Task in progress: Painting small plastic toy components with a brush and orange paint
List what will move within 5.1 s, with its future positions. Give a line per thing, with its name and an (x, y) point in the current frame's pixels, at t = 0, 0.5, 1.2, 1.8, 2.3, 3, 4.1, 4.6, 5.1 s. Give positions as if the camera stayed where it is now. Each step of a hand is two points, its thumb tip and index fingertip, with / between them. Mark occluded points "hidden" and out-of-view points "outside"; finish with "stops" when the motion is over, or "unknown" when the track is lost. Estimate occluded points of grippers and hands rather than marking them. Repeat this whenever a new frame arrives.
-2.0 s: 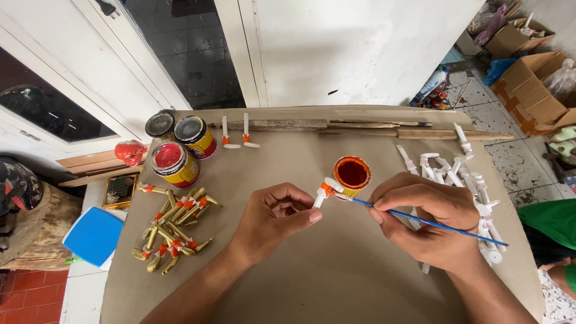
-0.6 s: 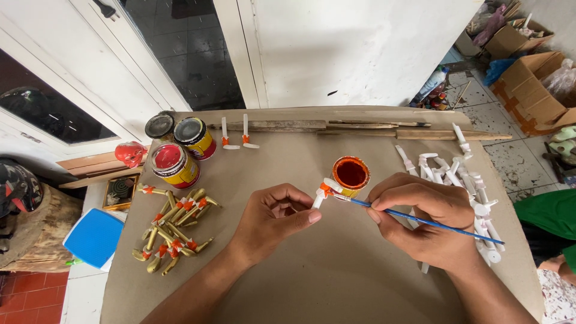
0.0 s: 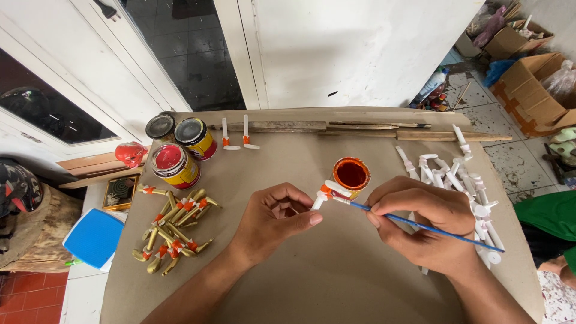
blue-handled paintbrush: (417, 224) (417, 235) (410, 236) (411, 236) (413, 235) (414, 235) (412, 238) stops
right hand: (367, 215)/(375, 210) (370, 220)/(382, 219) (365, 222)/(375, 222) (365, 223)/(375, 222) (368, 221)/(377, 220) (367, 219)/(377, 217) (365, 221)/(375, 222) stops

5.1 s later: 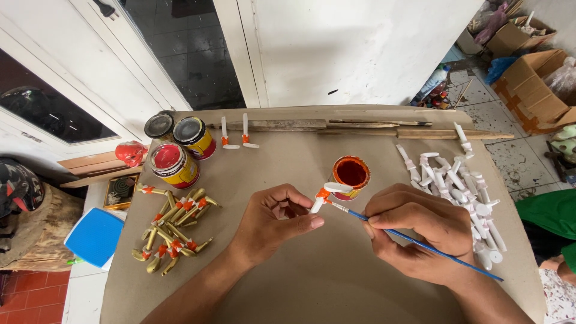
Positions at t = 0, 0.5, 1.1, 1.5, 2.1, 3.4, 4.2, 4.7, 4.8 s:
blue-handled paintbrush: (414, 240) (416, 240) (417, 240) (417, 241) (418, 241) (427, 243) (418, 239) stops
left hand: (323, 222)/(313, 212) (323, 222)/(313, 212) (323, 222)/(314, 212) (323, 222)/(313, 212) (322, 222)/(313, 210) (318, 212)/(321, 205) (314, 206)/(327, 201) stops
right hand: (366, 222)/(376, 224) (368, 221)/(378, 222) (368, 224)/(380, 224) (368, 224)/(379, 225) (369, 223)/(380, 224) (376, 224)/(389, 224) (369, 217)/(383, 219) stops

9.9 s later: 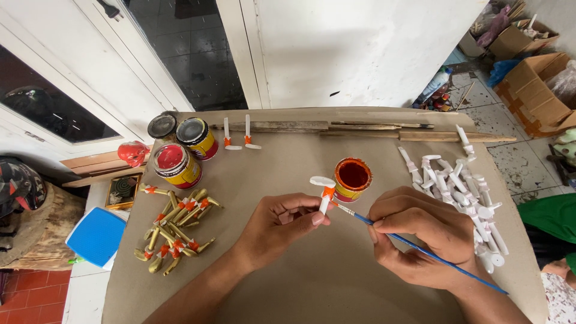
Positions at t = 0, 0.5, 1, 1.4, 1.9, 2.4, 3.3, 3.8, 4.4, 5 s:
blue-handled paintbrush: (420, 248) (430, 256) (421, 255) (419, 256) (411, 258) (400, 259) (430, 263) (438, 250) (435, 247) (435, 246)
white toy leg with orange band: (326, 198) (324, 197) (321, 201) (316, 203) (314, 206) (313, 204) (269, 152) (262, 140) (262, 133) (263, 133)
left hand: (323, 217)/(332, 208) (323, 219)/(323, 209) (327, 228)/(308, 216) (329, 232)/(307, 224) (331, 239)/(297, 219) (331, 237)/(292, 218) (272, 170)/(259, 168) (250, 134)/(255, 134) (250, 119)/(253, 124) (253, 118)/(256, 122)
right hand: (372, 224)/(380, 228) (378, 234)/(390, 235) (373, 232)/(384, 236) (371, 234)/(381, 237) (365, 237)/(375, 239) (360, 236)/(368, 238) (377, 236)/(393, 238) (386, 229)/(400, 230) stops

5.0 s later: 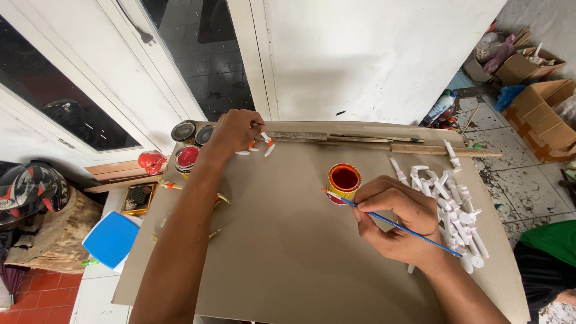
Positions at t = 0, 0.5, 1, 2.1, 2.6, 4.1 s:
blue-handled paintbrush: (392, 223) (391, 219) (389, 217) (396, 179) (376, 158) hidden
left hand: (260, 128)/(262, 132) (273, 123)/(259, 126) (272, 124)/(254, 131) (272, 131)/(269, 127) (272, 126)/(276, 120) (259, 134)/(252, 119)
right hand: (355, 209)/(363, 209) (354, 206)/(362, 206) (354, 205)/(363, 205) (367, 179)/(372, 172) (359, 159)/(363, 162) (267, 123)/(264, 111)

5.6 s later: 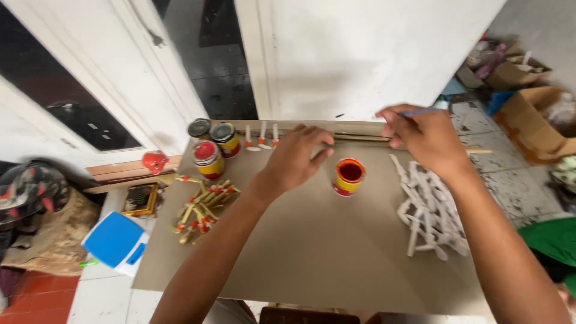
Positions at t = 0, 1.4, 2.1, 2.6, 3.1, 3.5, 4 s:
blue-handled paintbrush: (414, 112) (518, 188) (384, 172) (380, 182) (393, 182) (531, 163) (506, 157)
unpainted white toy limb: hidden hidden (337, 174) (334, 181) (341, 179) (403, 188) hidden
left hand: (328, 152)/(330, 145) (410, 164)/(418, 167) (319, 179)/(320, 171) (326, 191)/(324, 178) (329, 186)/(330, 178) (392, 194)/(379, 193) (393, 187)/(395, 192)
right hand: (390, 117)/(382, 119) (497, 179)/(493, 172) (352, 188)/(350, 163) (350, 183)/(351, 174) (364, 178)/(361, 172) (497, 137)/(502, 134) (474, 147)/(481, 139)

